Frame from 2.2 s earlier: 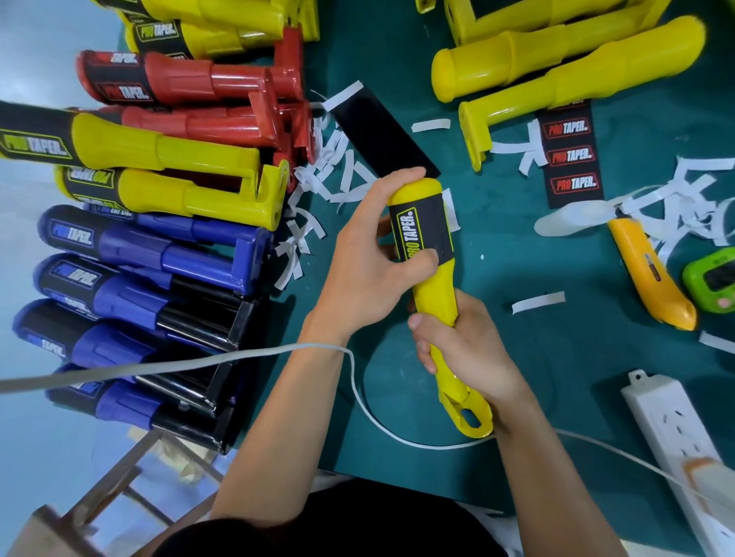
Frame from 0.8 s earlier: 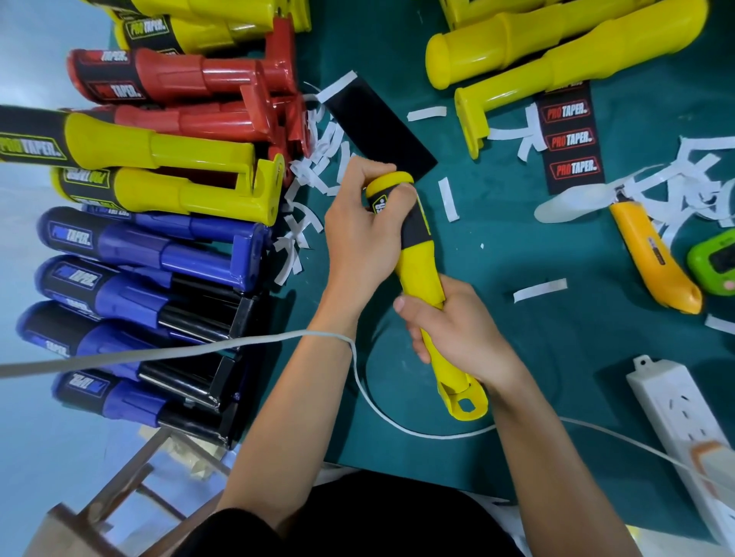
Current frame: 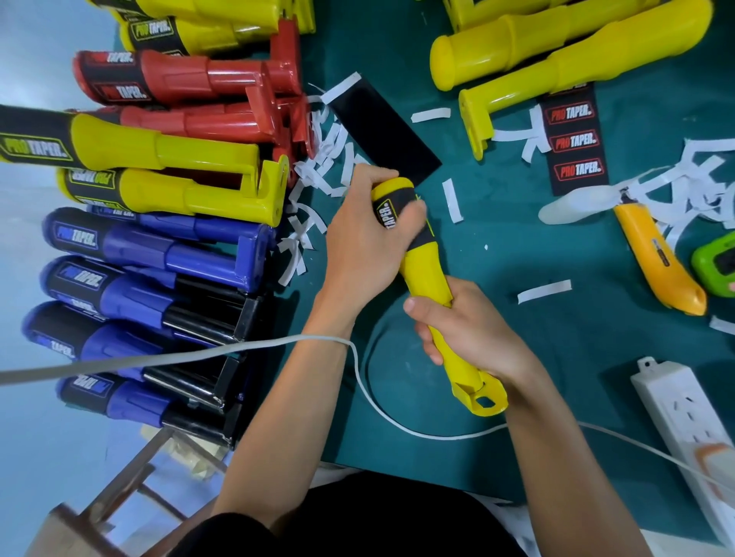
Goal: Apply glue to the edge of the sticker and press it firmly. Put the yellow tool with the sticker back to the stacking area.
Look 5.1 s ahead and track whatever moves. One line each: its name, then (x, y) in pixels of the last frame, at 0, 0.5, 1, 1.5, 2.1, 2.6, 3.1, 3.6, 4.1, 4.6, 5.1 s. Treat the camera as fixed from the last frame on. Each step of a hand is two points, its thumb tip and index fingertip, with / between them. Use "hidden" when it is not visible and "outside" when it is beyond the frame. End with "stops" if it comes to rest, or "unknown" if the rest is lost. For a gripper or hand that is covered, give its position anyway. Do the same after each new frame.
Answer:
yellow tool with black sticker: (431, 293) (436, 298) (431, 302) (423, 282) (431, 283) (432, 291) (297, 282) (176, 205) (168, 232) (179, 146) (175, 207)
left hand: (421, 204)/(401, 181) (397, 183)/(397, 196) (394, 225)/(378, 211) (363, 222)/(346, 214) (384, 234)/(357, 213) (357, 236)/(353, 218) (109, 239)/(158, 229) outside outside/(20, 190) (14, 184)/outside outside
right hand: (405, 297)/(425, 316) (412, 305)/(425, 330) (422, 332)/(442, 313) (396, 283)/(427, 256) (405, 275)/(437, 253) (389, 294)/(421, 270) (287, 320)/(275, 259) (163, 233)/(147, 178) (189, 247)/(141, 196) (190, 176)/(168, 104) (188, 234)/(153, 177)

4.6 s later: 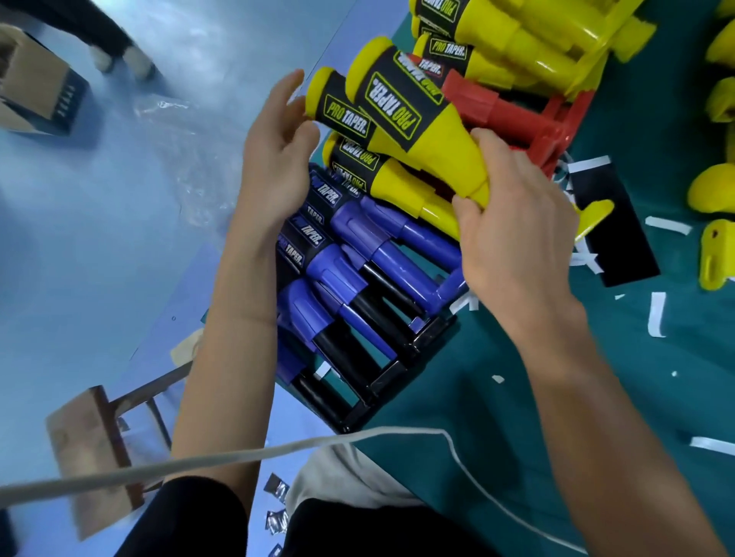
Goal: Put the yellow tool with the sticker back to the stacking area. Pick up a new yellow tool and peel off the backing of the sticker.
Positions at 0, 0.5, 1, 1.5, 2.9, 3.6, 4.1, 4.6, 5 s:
yellow tool with black sticker: (459, 163) (404, 206) (406, 202) (396, 205) stops
plain yellow tool: (719, 250) (719, 250) (719, 250) (719, 250) outside (723, 401) outside (732, 405) (732, 405)
black sticker with yellow logos: (613, 223) (613, 223) (613, 223) (613, 223) (613, 223) (613, 223) (611, 217) (731, 250) (644, 398)
left hand: (306, 135)/(310, 89) (300, 133)/(305, 112) (389, 194)/(412, 162) (637, 330)/(646, 335) (674, 444)/(678, 441) (612, 343)/(617, 288) (600, 303)/(606, 305) (585, 281)/(593, 280) (669, 379)/(653, 360)
right hand: (462, 195)/(490, 131) (410, 235)/(418, 178) (449, 250)/(463, 206) (653, 350)/(661, 323) (726, 378)/(706, 355) (673, 399)/(711, 361) (636, 258)/(644, 238) outside (639, 422)/(636, 423)

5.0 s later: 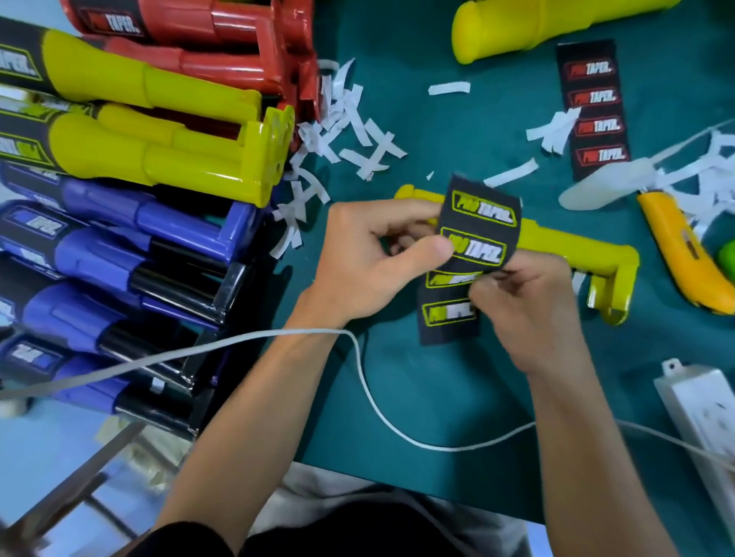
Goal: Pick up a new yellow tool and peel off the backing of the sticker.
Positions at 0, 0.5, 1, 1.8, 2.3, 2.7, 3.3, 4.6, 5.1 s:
black sticker with yellow logos: (465, 262) (450, 280) (471, 303) (463, 298) (461, 289) (462, 296) stops
white backing strip: hidden hidden (457, 226) (466, 234) (476, 224) (480, 232) (477, 236) (487, 229) (482, 232)
left hand: (448, 225)/(448, 217) (450, 244)/(462, 258) (450, 243)/(452, 239) (439, 220)/(451, 244) (439, 234)/(440, 227) (442, 233)/(449, 242) (437, 235)/(450, 239) (444, 227)/(449, 198) (445, 235)/(448, 233)
right hand: (470, 287)/(453, 287) (488, 236)/(482, 243) (465, 242)/(446, 266) (480, 240)/(473, 244) (495, 230)/(480, 252) (478, 236)/(471, 232) (474, 242)/(470, 237) (488, 234)/(485, 228) (485, 233)/(479, 228)

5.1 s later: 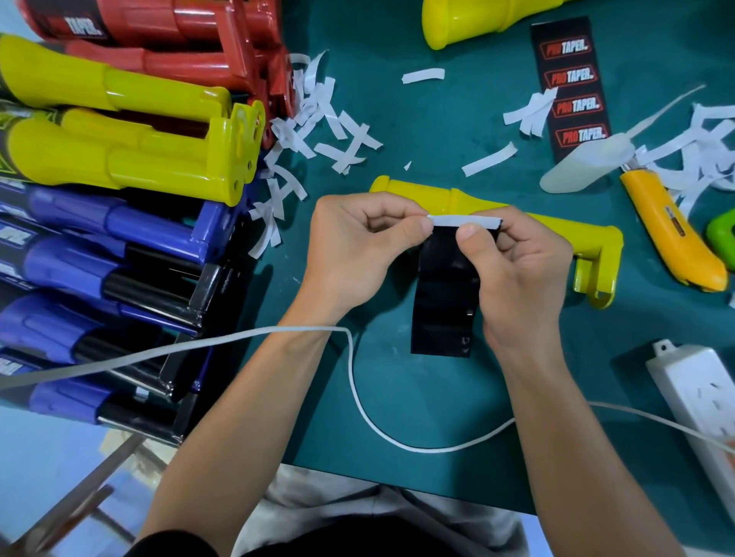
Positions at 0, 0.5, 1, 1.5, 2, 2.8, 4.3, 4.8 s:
black sticker with yellow logos: (448, 287) (446, 287) (437, 294) (435, 304) (433, 308) (434, 308) (434, 315) (433, 309)
white backing strip: (464, 221) (458, 219) (450, 219) (449, 228) (440, 229) (440, 231) (438, 237) (442, 233)
left hand: (424, 225)/(426, 222) (423, 213)/(428, 215) (431, 215)/(433, 219) (434, 229)/(435, 226) (428, 220)/(428, 228) (418, 219)/(423, 232) (416, 243)/(425, 243) (430, 232)/(437, 230)
right hand: (464, 220)/(456, 215) (458, 224)/(447, 216) (452, 231)/(452, 255) (452, 241)/(448, 266) (453, 239)/(446, 268) (452, 241)/(442, 263) (449, 249)/(441, 267) (451, 242)/(438, 257)

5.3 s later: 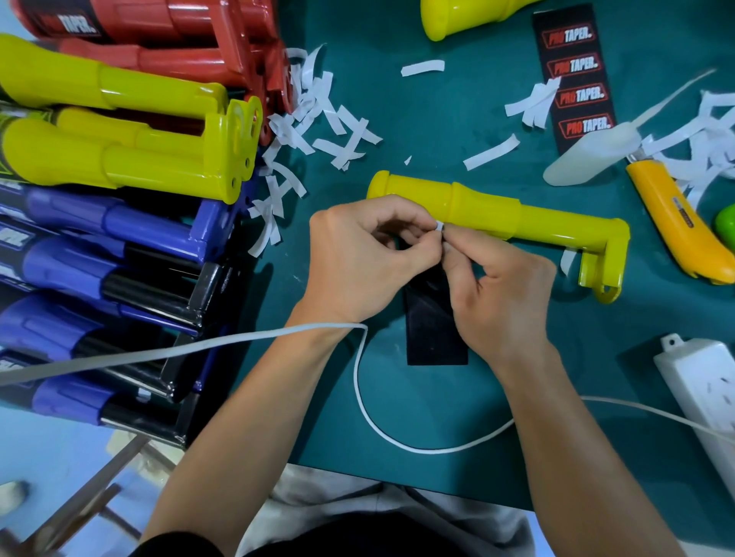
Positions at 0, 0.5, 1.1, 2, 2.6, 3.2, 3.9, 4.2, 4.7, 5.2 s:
black sticker with yellow logos: (431, 301) (434, 300) (433, 304) (426, 308) (418, 316) (416, 315) (420, 306) (420, 316) (419, 314) (423, 310)
white backing strip: (440, 226) (442, 226) (448, 230) (454, 237) (449, 228) (442, 237) (447, 232) (453, 229) (454, 227) (445, 226)
left hand: (434, 232)/(437, 224) (430, 231)/(436, 229) (437, 239)/(439, 243) (444, 228)/(446, 211) (433, 242)/(442, 230) (448, 245)/(451, 217) (439, 229)/(434, 225) (449, 239)/(448, 226) (440, 240)/(456, 229) (430, 236)/(440, 238)
right hand: (453, 235)/(443, 262) (450, 237)/(436, 248) (457, 242)/(471, 277) (450, 248)/(445, 237) (444, 244)/(435, 242) (444, 240)/(441, 230) (449, 240)/(456, 233) (449, 249)/(459, 241) stops

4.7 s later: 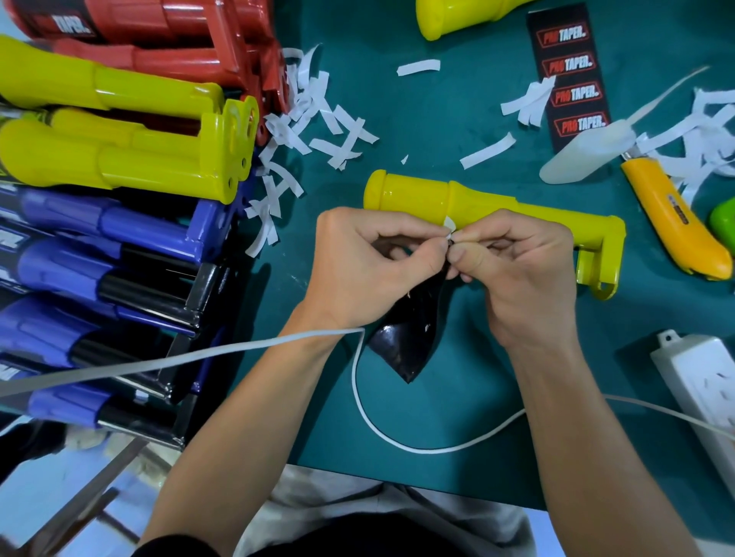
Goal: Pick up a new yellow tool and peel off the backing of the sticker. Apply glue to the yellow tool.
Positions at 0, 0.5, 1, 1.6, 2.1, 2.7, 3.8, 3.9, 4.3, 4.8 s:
black sticker with yellow logos: (416, 312) (420, 308) (429, 273) (431, 271) (434, 268) (424, 287) (435, 327) stops
white backing strip: (449, 225) (440, 223) (399, 202) hidden hidden hidden hidden hidden hidden hidden
left hand: (436, 238)/(451, 226) (425, 234)/(435, 236) (368, 205)/(381, 201) (316, 186)/(274, 121) (388, 190)/(397, 194) (409, 249)/(400, 267) (380, 233)/(391, 159) (394, 232)/(401, 161) (410, 221)/(410, 160) (413, 223)/(408, 162)
right hand: (437, 246)/(449, 236) (441, 248)/(452, 234) (469, 234)/(477, 223) (465, 234)/(475, 220) (474, 230)/(483, 219) (448, 259)/(453, 270) (502, 241)/(510, 196) (502, 236)/(512, 191) (526, 218)/(534, 180) (570, 170)/(588, 124)

